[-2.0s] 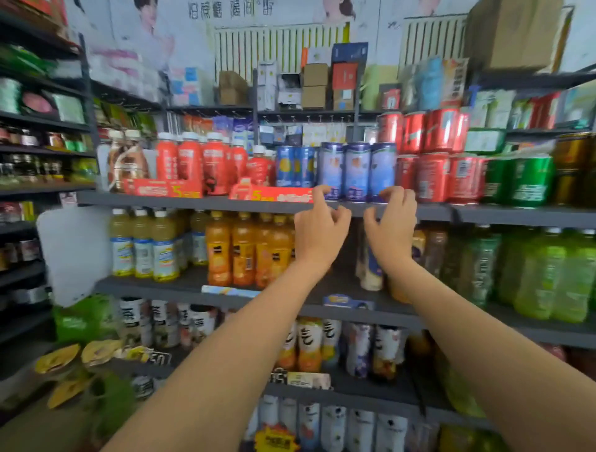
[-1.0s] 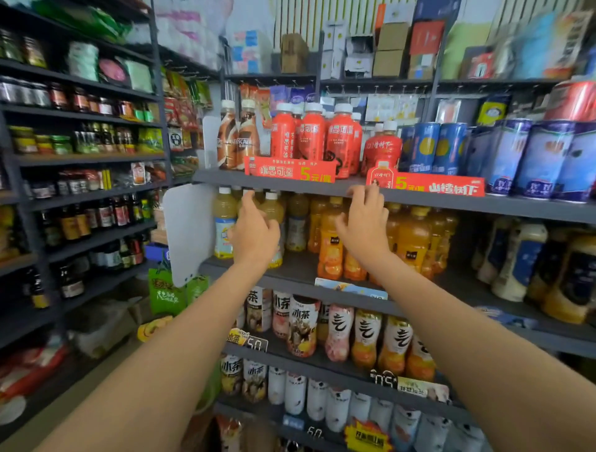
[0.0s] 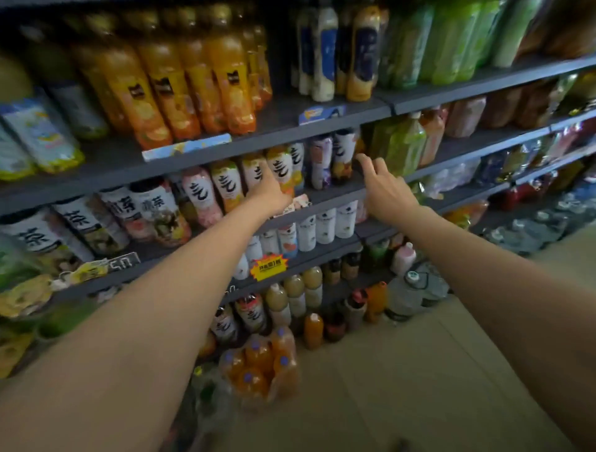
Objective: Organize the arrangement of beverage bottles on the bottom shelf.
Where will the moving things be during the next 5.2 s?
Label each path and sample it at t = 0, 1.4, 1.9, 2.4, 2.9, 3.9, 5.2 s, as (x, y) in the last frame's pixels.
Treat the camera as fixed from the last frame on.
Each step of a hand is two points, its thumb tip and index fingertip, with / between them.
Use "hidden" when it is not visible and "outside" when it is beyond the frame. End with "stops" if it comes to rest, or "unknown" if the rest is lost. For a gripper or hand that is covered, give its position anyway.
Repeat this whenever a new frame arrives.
blue Mizone drink bottle: (491, 168) (491, 168) (491, 168) (491, 168) (491, 168) (492, 161) (506, 176)
left hand: (291, 194)/(260, 157) (439, 199)/(420, 182) (419, 204)/(404, 191) (410, 202)/(400, 191) (429, 210)/(430, 195) (472, 188)/(481, 170) (529, 173)/(511, 166)
right hand: (371, 190)/(360, 150) (454, 198)/(445, 178) (420, 207)/(421, 193) (413, 205)/(413, 202) (431, 199)/(428, 191) (481, 177)/(501, 164) (515, 171)/(512, 171)

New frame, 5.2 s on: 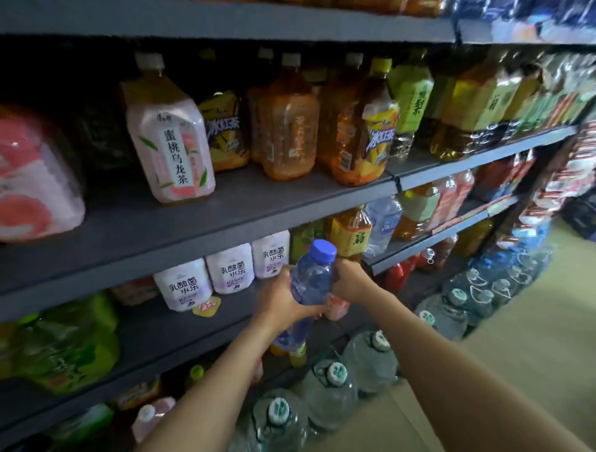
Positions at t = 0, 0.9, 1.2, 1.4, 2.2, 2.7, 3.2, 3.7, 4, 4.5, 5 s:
blue Mizone drink bottle: (305, 294) outside outside outside outside hidden hidden hidden hidden hidden hidden
yellow-label chrysanthemum tea bottle: (350, 233) (350, 233) (350, 233) (350, 233) (350, 233) (350, 233) (350, 233) (340, 237) (346, 242) (401, 255) (445, 228)
left hand: (330, 308)/(305, 277) outside outside outside (545, 16)/outside (443, 204)/(428, 191) (410, 236)/(394, 231) (355, 262)/(330, 248) (355, 264)/(325, 240) (421, 261)/(395, 234) (471, 230)/(440, 211)
right hand: (325, 282)/(325, 278) outside outside outside outside (464, 202)/(466, 193) (421, 232)/(423, 220) (351, 237)/(353, 203) (356, 242)/(358, 212) (417, 260)/(413, 228) (456, 229)/(455, 202)

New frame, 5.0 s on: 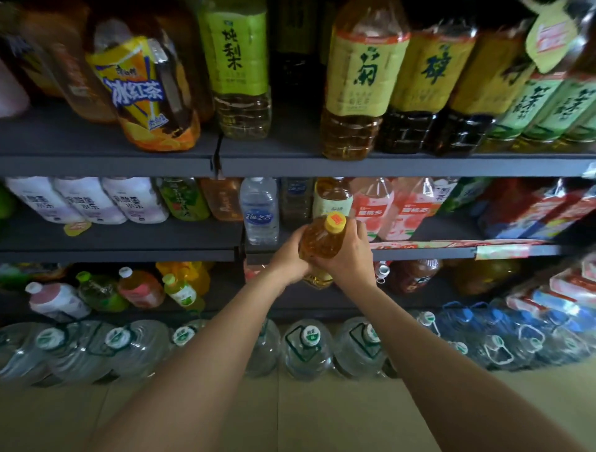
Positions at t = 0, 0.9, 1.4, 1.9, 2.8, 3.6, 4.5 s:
yellow-label chrysanthemum tea bottle: (322, 247) (366, 246) (290, 214) (292, 210) (294, 208) (291, 207) (287, 222)
left hand: (323, 263)/(310, 223) (373, 266)/(350, 234) (298, 229)/(291, 228) (292, 231)/(288, 215) (300, 261)/(292, 223) (298, 238)/(290, 211) (288, 238)/(277, 213)
right hand: (307, 254)/(339, 218) (353, 257)/(376, 214) (284, 227)/(294, 188) (301, 227)/(305, 190) (306, 263)/(305, 224) (303, 235)/(302, 188) (284, 204)/(298, 196)

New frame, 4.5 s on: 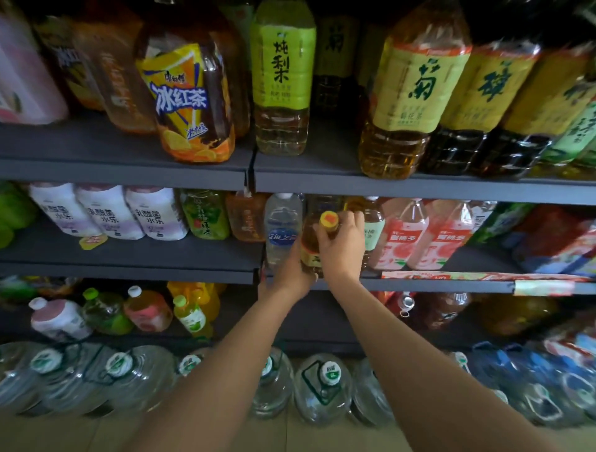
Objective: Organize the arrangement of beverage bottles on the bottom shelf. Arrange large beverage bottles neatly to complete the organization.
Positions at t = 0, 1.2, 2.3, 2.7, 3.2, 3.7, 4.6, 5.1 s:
yellow-label chrysanthemum tea bottle: (317, 244) (334, 99) (338, 83) (338, 83) (338, 83) (338, 83) hidden hidden
left hand: (320, 260)/(308, 233) (324, 100)/(316, 98) (323, 201)/(342, 144) (327, 189)/(340, 138) (251, 269)/(257, 230) (176, 321)/(183, 270) outside outside
right hand: (319, 223)/(333, 216) (342, 72)/(359, 12) (374, 198)/(380, 147) (372, 200)/(374, 153) (312, 293)/(306, 254) (218, 303)/(203, 262) outside outside

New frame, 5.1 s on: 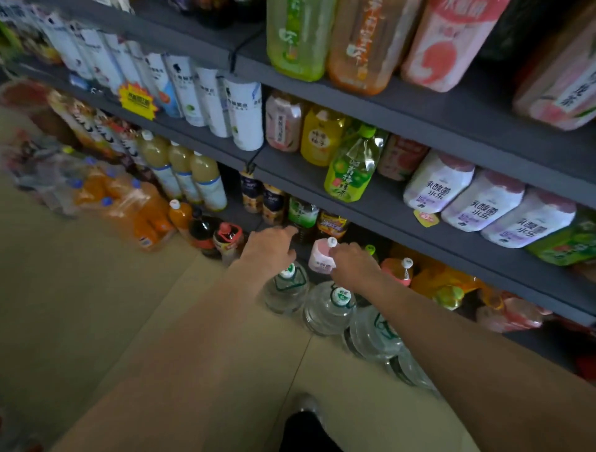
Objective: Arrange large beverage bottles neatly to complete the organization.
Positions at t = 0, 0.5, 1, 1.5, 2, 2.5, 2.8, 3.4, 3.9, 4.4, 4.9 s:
pink and white probiotic drink bottle: (322, 255) (322, 255) (301, 248) (258, 158) (271, 152) (285, 165) (289, 163) (284, 141) (268, 124) (271, 134) (367, 178)
left hand: (293, 248)/(295, 224) (296, 238)/(302, 223) (277, 242)/(285, 217) (256, 177)/(243, 146) (272, 168)/(257, 127) (291, 185)/(276, 144) (290, 178)/(274, 146) (274, 160)/(264, 142) (261, 152)/(252, 139) (257, 160)/(254, 146) (334, 202)/(341, 185)
right hand: (334, 266)/(332, 250) (331, 254)/(324, 231) (304, 240)/(302, 231) (251, 125)/(258, 115) (262, 126)/(266, 109) (271, 155)/(287, 131) (278, 182)/(304, 148) (283, 164)/(297, 157) (278, 158)/(286, 150) (257, 161)/(294, 140) (336, 213)/(384, 201)

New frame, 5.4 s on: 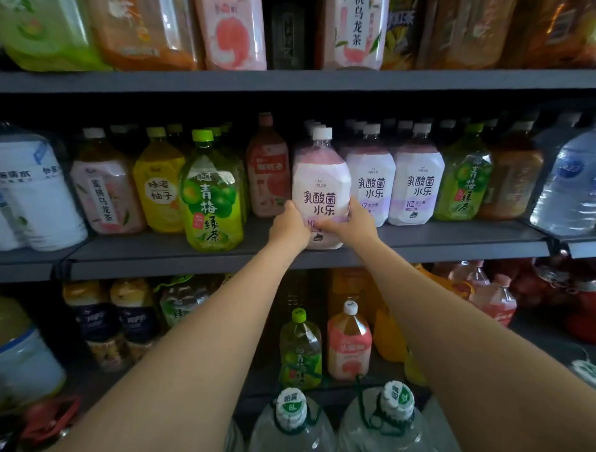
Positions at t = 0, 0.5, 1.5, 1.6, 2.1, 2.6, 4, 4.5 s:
green plum tea bottle: (301, 350) (301, 350) (297, 357) (294, 357) (205, 345) (173, 232) (460, 186) (482, 186)
left hand: (306, 224)/(294, 210) (300, 240)/(291, 232) (261, 331)/(262, 316) (261, 328)/(262, 310) (211, 353)/(205, 292) (182, 230)/(147, 196) (491, 184)/(432, 160) (491, 188)/(453, 173)
right hand: (312, 222)/(335, 200) (328, 238)/(342, 241) (302, 336)/(294, 324) (298, 338)/(289, 326) (192, 304)/(193, 286) (161, 171)/(187, 152) (466, 190)/(490, 185) (491, 197)/(507, 206)

